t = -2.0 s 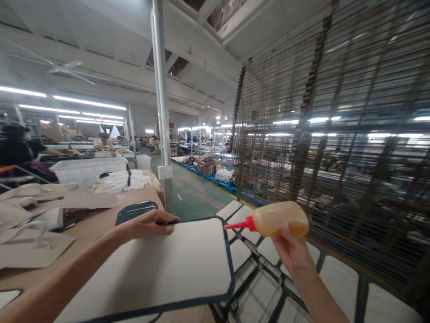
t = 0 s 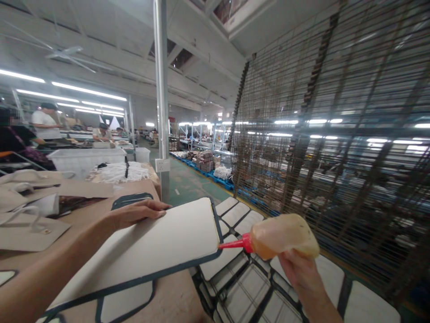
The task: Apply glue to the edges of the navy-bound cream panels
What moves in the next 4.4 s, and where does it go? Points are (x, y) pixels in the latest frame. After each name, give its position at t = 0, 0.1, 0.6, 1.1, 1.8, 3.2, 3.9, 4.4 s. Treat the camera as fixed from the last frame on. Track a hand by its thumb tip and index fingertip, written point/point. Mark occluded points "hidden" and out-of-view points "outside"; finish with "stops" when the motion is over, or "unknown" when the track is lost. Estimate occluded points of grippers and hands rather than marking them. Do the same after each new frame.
glue squeeze bottle with red nozzle: (279, 238) (279, 238) (272, 235) (266, 235) (260, 243) (237, 265) (254, 212) (249, 258)
navy-bound cream panel: (149, 251) (150, 250) (167, 250) (178, 250) (182, 254) (182, 240) (189, 252) (201, 247)
left hand: (167, 216)/(178, 214) (166, 216)/(177, 213) (172, 221)/(181, 219) (180, 221)/(187, 217) (186, 217)/(191, 216) (183, 208)/(185, 208) (192, 216)/(195, 218) (200, 223)/(202, 214)
right hand: (281, 246)/(284, 223) (279, 244)/(286, 225) (271, 242)/(283, 225) (266, 241)/(278, 223) (262, 247)/(269, 228) (239, 271)/(248, 245) (253, 213)/(263, 204) (252, 262)/(258, 237)

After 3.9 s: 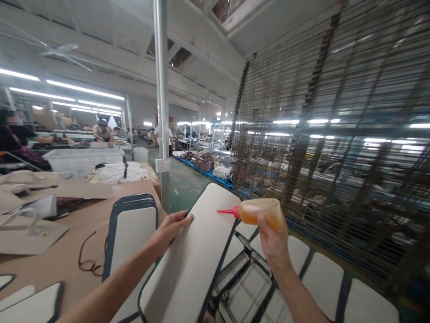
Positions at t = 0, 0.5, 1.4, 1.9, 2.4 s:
glue squeeze bottle with red nozzle: (258, 213) (254, 258) (234, 264) (253, 259) (301, 216)
navy-bound cream panel: (193, 253) (206, 248) (185, 245) (169, 244) (170, 256)
left hand: (196, 217)/(198, 219) (203, 224)/(205, 215) (184, 226)/(189, 212) (163, 227)/(176, 215) (166, 234)/(183, 223)
right hand: (258, 214)/(267, 204) (258, 262)/(262, 237) (242, 264)/(248, 238) (256, 263)/(262, 250) (307, 228)/(303, 200)

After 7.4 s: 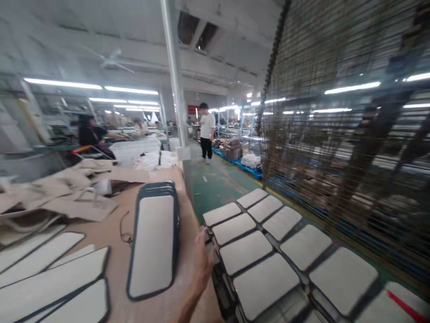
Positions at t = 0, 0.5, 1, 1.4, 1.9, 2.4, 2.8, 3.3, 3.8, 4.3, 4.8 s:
glue squeeze bottle with red nozzle: hidden hidden (304, 258) (320, 234) (360, 277) (386, 301) (410, 322) (391, 299) (371, 288) (348, 286) (334, 295)
navy-bound cream panel: (153, 244) (159, 241) (171, 249) (162, 255) (164, 311) outside outside (155, 307) (138, 302) (133, 309) (131, 307)
left hand: (212, 244)/(206, 229) (155, 220)/(140, 217) (165, 221)/(168, 213) (202, 239)/(199, 247) (229, 317)/(226, 318) outside outside (210, 273)/(196, 277) (198, 243)/(178, 244) (191, 241)/(177, 245) (190, 238)/(177, 245)

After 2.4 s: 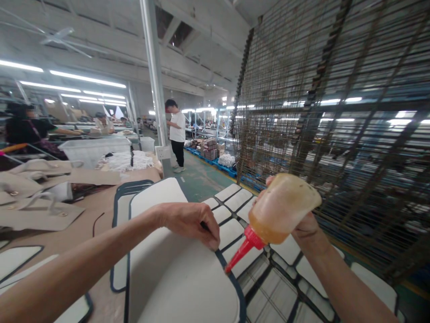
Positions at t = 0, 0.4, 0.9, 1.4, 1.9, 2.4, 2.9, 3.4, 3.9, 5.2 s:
glue squeeze bottle with red nozzle: (280, 210) (286, 214) (285, 212) (281, 213) (273, 216) (268, 223) (265, 227) (262, 229) (263, 223) (237, 223)
navy-bound cream panel: (173, 265) (172, 264) (161, 255) (146, 257) (140, 266) (138, 266) (138, 262) (135, 257) (156, 255) (164, 268)
left hand: (222, 253)/(216, 258) (216, 245)/(211, 253) (199, 226)/(189, 234) (189, 213)/(172, 218) (183, 214)/(170, 222) (181, 213)/(169, 222) (178, 212)/(172, 223) (171, 209)/(165, 217) (175, 208)/(174, 214) (173, 212)/(171, 219)
right hand: (293, 214)/(270, 182) (298, 218)/(274, 185) (287, 219)/(277, 185) (283, 219)/(286, 194) (276, 225)/(275, 203) (269, 229)/(264, 199) (267, 235)/(265, 204) (262, 234)/(263, 208) (261, 227)/(270, 212) (238, 228)/(245, 212)

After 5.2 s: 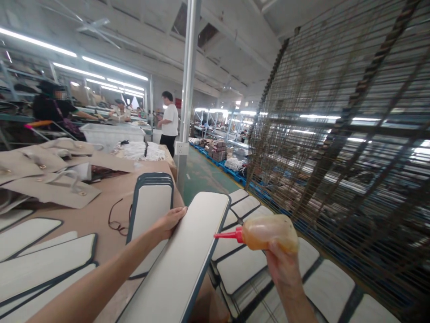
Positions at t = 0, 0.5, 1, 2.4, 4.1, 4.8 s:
glue squeeze bottle with red nozzle: (266, 233) (263, 239) (264, 248) (274, 261) (260, 235) (257, 225)
navy-bound cream panel: (183, 265) (179, 262) (183, 254) (193, 225) (230, 204) (219, 216)
left hand: (193, 209)/(191, 216) (190, 203)/(192, 208) (191, 198)/(194, 202) (187, 188)/(190, 190) (207, 210)/(215, 208) (183, 261)/(190, 248)
right hand: (269, 238)/(274, 223) (266, 245)/(272, 222) (267, 255)/(271, 226) (275, 269)/(280, 248) (270, 237)/(262, 231) (266, 226)/(262, 222)

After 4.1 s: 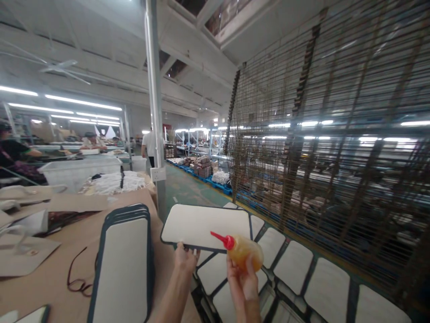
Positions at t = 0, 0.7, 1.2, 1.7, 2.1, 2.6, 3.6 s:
glue squeeze bottle with red nozzle: (243, 252) (239, 242) (236, 240) (230, 248) (264, 229) (259, 224) (256, 236)
navy-bound cream panel: (206, 227) (191, 244) (191, 244) (171, 246) (145, 271) (131, 290) (130, 289)
left hand: (189, 237)/(197, 233) (162, 311)/(170, 291) (173, 230)/(177, 215) (186, 213)/(191, 209) (167, 232)/(173, 231) (163, 238)/(171, 243) (155, 237)/(164, 242)
right hand: (252, 253)/(246, 248) (246, 242)/(244, 237) (239, 240)/(238, 234) (239, 249)/(235, 242) (269, 231)/(270, 219) (261, 226)/(263, 211) (257, 244)/(263, 217)

